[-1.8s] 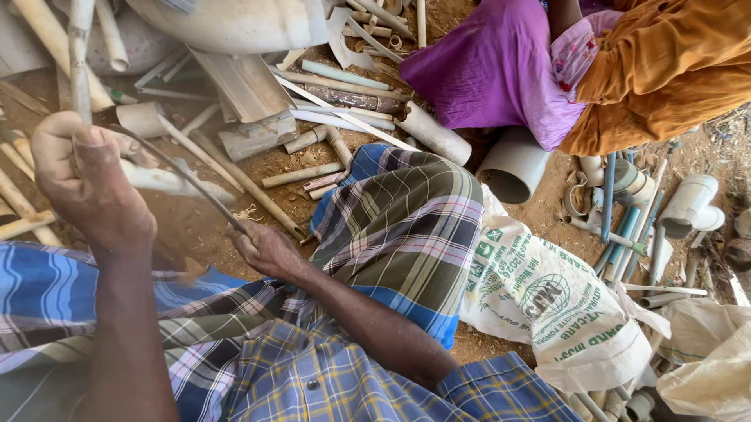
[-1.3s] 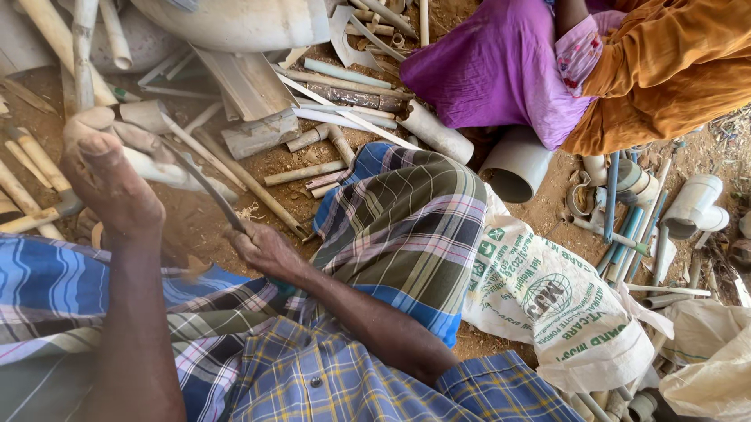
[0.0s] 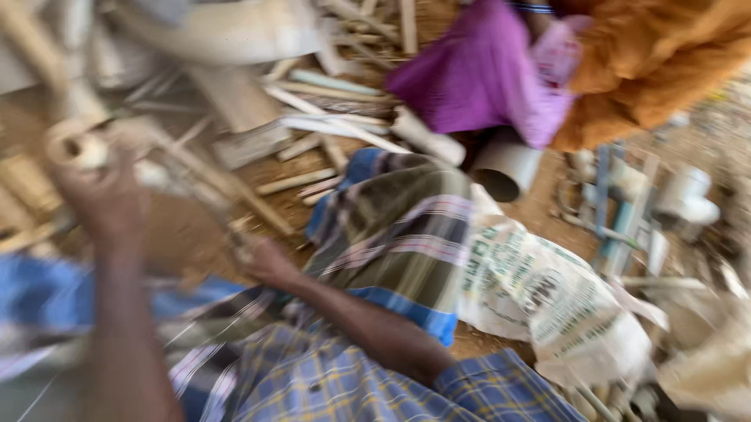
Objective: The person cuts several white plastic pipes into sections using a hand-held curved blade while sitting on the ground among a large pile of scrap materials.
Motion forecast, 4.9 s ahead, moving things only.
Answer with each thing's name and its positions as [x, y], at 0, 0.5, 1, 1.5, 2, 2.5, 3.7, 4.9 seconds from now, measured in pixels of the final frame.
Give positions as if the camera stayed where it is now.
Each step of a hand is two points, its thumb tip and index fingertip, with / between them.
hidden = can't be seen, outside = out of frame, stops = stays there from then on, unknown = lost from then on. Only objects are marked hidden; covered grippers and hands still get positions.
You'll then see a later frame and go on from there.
curved sickle with blue handle: [225, 218] [227, 219] [230, 225] [236, 241] [231, 246] [231, 240] [348, 168] [324, 213]
off-white plastic pipe with narrower dirty end: [135, 170] [139, 170] [144, 170] [148, 170] [144, 175] [158, 163] [143, 173] [149, 169]
right hand: [236, 254]/[240, 249] [224, 243]/[223, 242] [225, 252]/[227, 251] [223, 260]/[227, 259] [222, 268]/[227, 264] [222, 261]/[227, 263] [319, 190]/[312, 190] [290, 226]/[278, 215]

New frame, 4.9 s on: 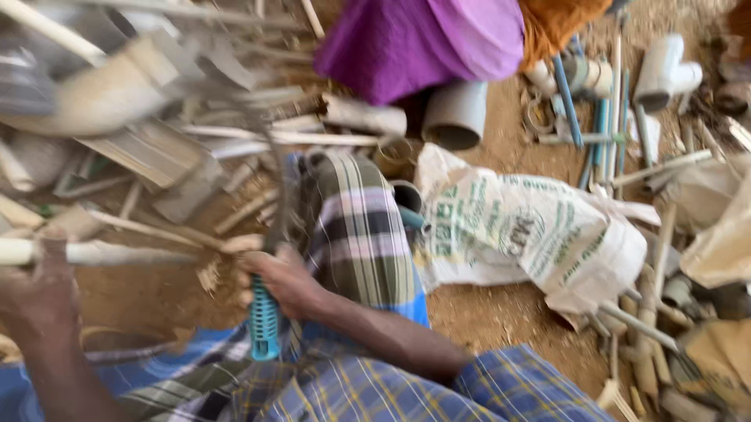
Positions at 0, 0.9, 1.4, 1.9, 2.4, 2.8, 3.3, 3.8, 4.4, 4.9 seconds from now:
curved sickle with blue handle: [276, 229] [243, 244] [388, 183] [368, 173] [339, 191] [328, 200] [308, 196] [279, 228] [422, 181] [264, 205]
off-white plastic pipe with narrower dirty end: [80, 252] [84, 247] [62, 266] [71, 267] [74, 266] [93, 253] [66, 257] [91, 253] [106, 247] [103, 251]
left hand: [63, 230]/[49, 237] [60, 238]/[52, 241] [30, 260]/[28, 271] [33, 272]/[52, 267] [71, 254]/[71, 255] [65, 244]/[49, 246] [64, 232]/[52, 238] [102, 243]/[94, 250] [111, 233]/[113, 247] [111, 232]/[115, 243]
right hand: [244, 256]/[229, 249] [220, 284]/[200, 284] [326, 199]/[318, 192] [318, 193]/[309, 196] [290, 216]/[277, 210] [279, 232]/[266, 228] [273, 225]/[257, 219] [251, 250]/[239, 245] [315, 207]/[282, 212] [229, 229]/[213, 221]

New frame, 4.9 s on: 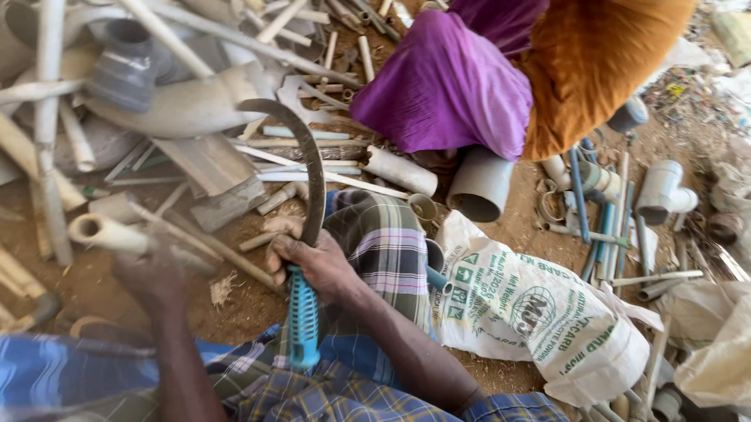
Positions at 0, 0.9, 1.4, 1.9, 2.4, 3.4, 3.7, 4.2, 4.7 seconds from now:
curved sickle with blue handle: [312, 225] [282, 241] [285, 246] [293, 244] [292, 241] [320, 208] [313, 217] [303, 232] [293, 242]
off-white plastic pipe with narrower dirty end: [147, 244] [178, 247] [161, 248] [163, 250] [168, 243] [195, 224] [192, 226] [181, 243] [167, 255]
left hand: [158, 227]/[158, 238] [196, 225]/[189, 235] [178, 229]/[174, 236] [182, 229]/[174, 235] [191, 228]/[180, 232] [199, 223]/[167, 229] [204, 218]/[166, 225] [197, 236]/[158, 242] [187, 243]/[153, 245]
right hand: [278, 241]/[264, 232] [253, 262]/[238, 254] [253, 269]/[240, 261] [265, 263]/[254, 257] [259, 264]/[245, 258] [291, 230]/[285, 242] [285, 241]/[276, 235] [282, 259]/[282, 267] [268, 262]/[264, 266]

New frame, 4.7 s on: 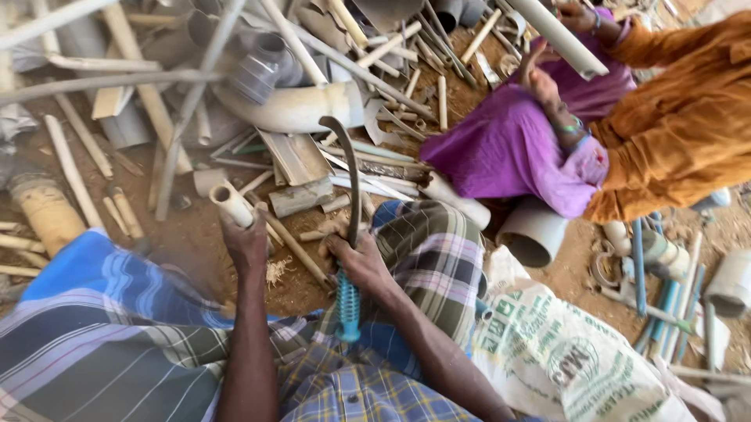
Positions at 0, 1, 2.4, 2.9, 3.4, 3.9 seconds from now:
curved sickle with blue handle: [354, 229] [360, 228] [356, 201] [372, 198] [359, 182] [346, 189]
off-white plastic pipe with narrower dirty end: [242, 213] [246, 210] [302, 221] [324, 218] [306, 221] [276, 225]
left hand: [262, 207]/[233, 202] [269, 205]/[248, 202] [327, 225]/[303, 201] [332, 231]/[314, 198] [210, 214]/[194, 193] outside
right hand: [329, 240]/[324, 243] [334, 241]/[327, 246] [334, 218]/[326, 213] [346, 203]/[332, 194] [344, 191]/[341, 197] [327, 190]/[312, 178]

